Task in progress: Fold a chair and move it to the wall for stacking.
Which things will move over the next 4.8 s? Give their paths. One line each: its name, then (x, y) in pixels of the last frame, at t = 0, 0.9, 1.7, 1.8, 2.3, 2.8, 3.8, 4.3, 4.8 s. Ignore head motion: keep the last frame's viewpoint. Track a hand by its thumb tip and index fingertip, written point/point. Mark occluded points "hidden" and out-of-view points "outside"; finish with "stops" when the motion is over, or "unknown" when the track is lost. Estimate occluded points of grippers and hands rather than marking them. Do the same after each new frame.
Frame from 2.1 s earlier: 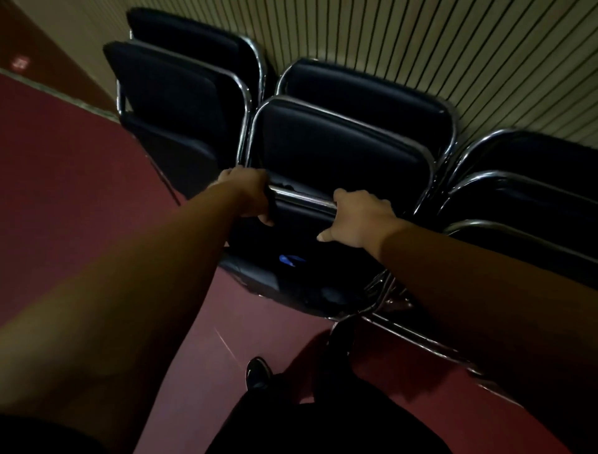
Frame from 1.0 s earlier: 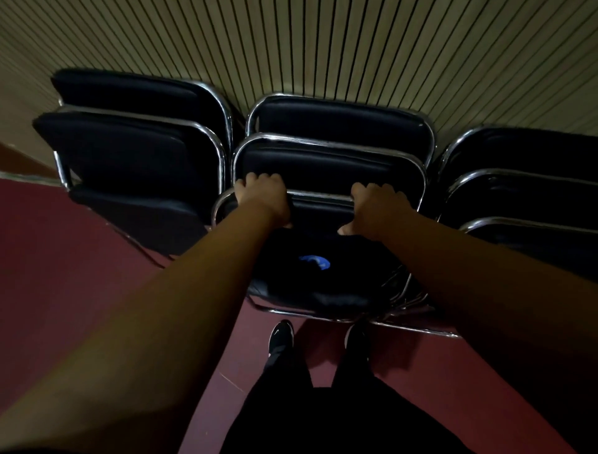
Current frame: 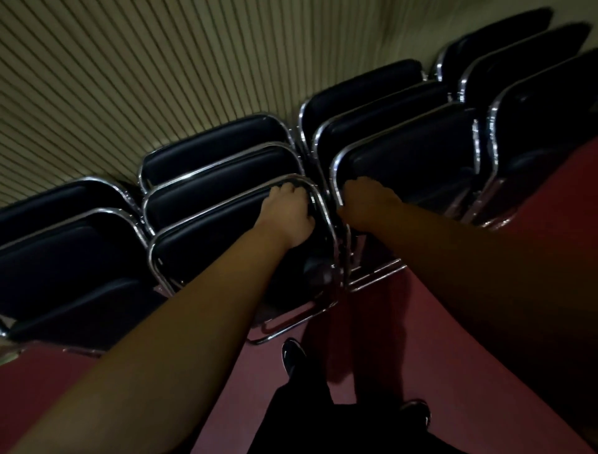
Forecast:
left hand: (310, 219)/(302, 203) outside outside outside unknown
right hand: (337, 210)/(347, 200) outside outside outside unknown

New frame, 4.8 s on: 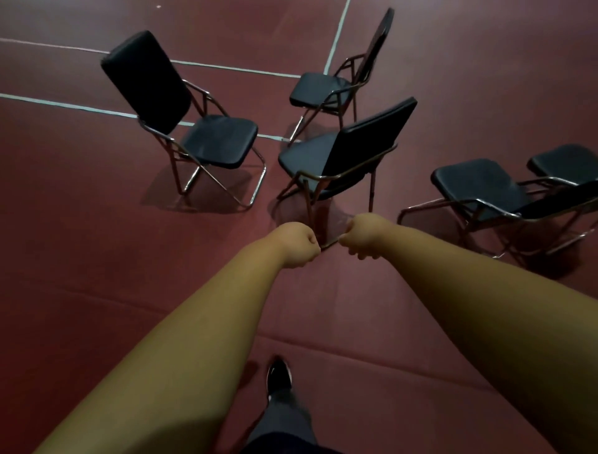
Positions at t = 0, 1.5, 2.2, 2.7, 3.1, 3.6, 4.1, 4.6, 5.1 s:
black folding chair with chrome frame: (336, 164) (334, 172) (335, 177) (333, 185) (332, 186) stops
left hand: (313, 250)/(311, 259) (354, 111)/(345, 107) (362, 93)/(356, 99) (359, 93)/(354, 93) (359, 93)/(354, 93) (347, 93)/(344, 95) (347, 91)/(340, 96) (352, 84)/(342, 101) (344, 80)/(337, 97)
right hand: (342, 239)/(349, 249) (355, 89)/(363, 98) (357, 115)/(354, 118) (365, 145)/(367, 156) (360, 148)/(369, 161) (354, 120)/(350, 135) (357, 114)/(343, 125) (364, 119)/(354, 127) (358, 110)/(347, 113)

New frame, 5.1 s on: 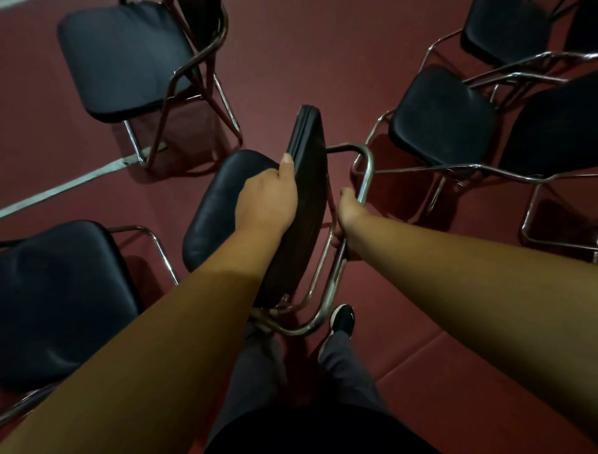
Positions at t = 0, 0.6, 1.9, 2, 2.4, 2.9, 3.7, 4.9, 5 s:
black folding chair with chrome frame: (283, 234) (249, 219) (416, 282) (424, 288) (420, 286) (431, 290) (455, 280) (503, 274) (508, 270)
left hand: (285, 157)/(282, 186) (270, 157)/(278, 185) (482, 270)/(463, 261) (461, 262)/(442, 247) (361, 265)/(331, 215) (378, 262)/(364, 245) (420, 269)/(406, 251) (514, 184)/(508, 173) (524, 184)/(527, 157)
right hand: (343, 193)/(331, 217) (273, 127)/(275, 167) (507, 219)/(476, 233) (523, 226)/(489, 239) (532, 234)/(503, 247) (511, 234)/(520, 254) (504, 217)/(531, 226) (517, 198)/(540, 202) (516, 195)/(540, 199)

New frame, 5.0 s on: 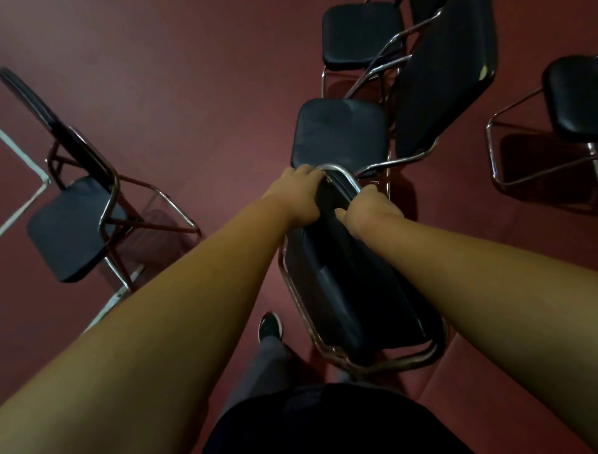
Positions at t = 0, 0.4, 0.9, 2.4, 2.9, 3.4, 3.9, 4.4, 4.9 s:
black folding chair with chrome frame: (360, 281) (355, 265) (353, 254) outside outside outside outside outside outside
left hand: (316, 210)/(320, 180) (342, 198)/(369, 162) (342, 220)/(373, 190) outside outside outside outside outside outside
right hand: (337, 211)/(367, 201) (341, 201)/(372, 187) (370, 245)/(411, 248) outside outside outside outside outside outside

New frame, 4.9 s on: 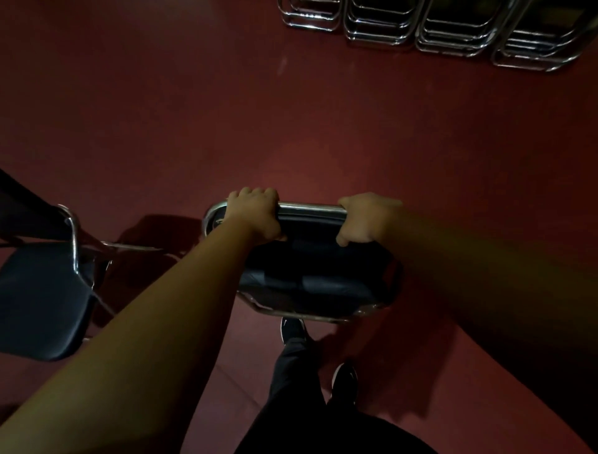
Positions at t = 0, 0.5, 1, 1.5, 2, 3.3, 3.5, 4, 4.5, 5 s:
black folding chair with chrome frame: (313, 262) (244, 219) (254, 183) (313, 107) outside outside outside outside outside outside
left hand: (288, 237)/(272, 203) (233, 209)/(210, 186) (236, 176)/(213, 160) (283, 100)/(269, 90) (324, 2)/outside outside outside outside outside outside
right hand: (340, 247)/(339, 207) (269, 191)/(266, 159) (269, 152)/(263, 135) (326, 90)/(324, 84) (365, 1)/outside outside outside outside outside outside

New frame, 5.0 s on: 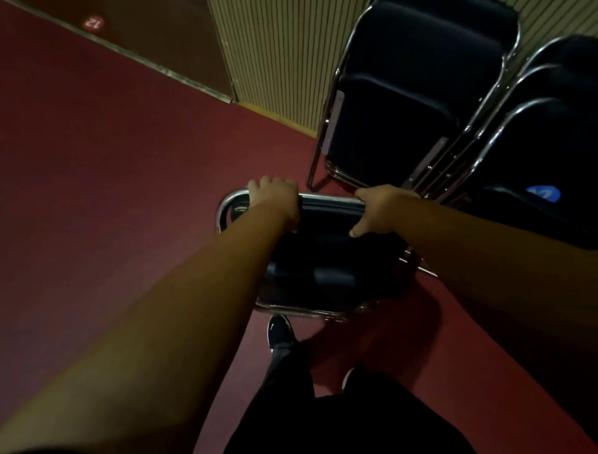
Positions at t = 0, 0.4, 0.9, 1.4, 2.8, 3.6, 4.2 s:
black folding chair with chrome frame: (322, 257) (288, 225) (351, 173) (432, 99) (422, 75) (416, 66) (416, 66)
left hand: (296, 229)/(285, 191) (265, 208)/(246, 176) (315, 160)/(301, 135) (393, 92)/(388, 63) (398, 69)/(401, 40) (498, 19)/(492, 23) outside
right hand: (347, 240)/(356, 205) (311, 201)/(313, 169) (371, 152)/(365, 131) (445, 93)/(453, 81) (443, 86)/(458, 67) (542, 21)/(544, 42) outside

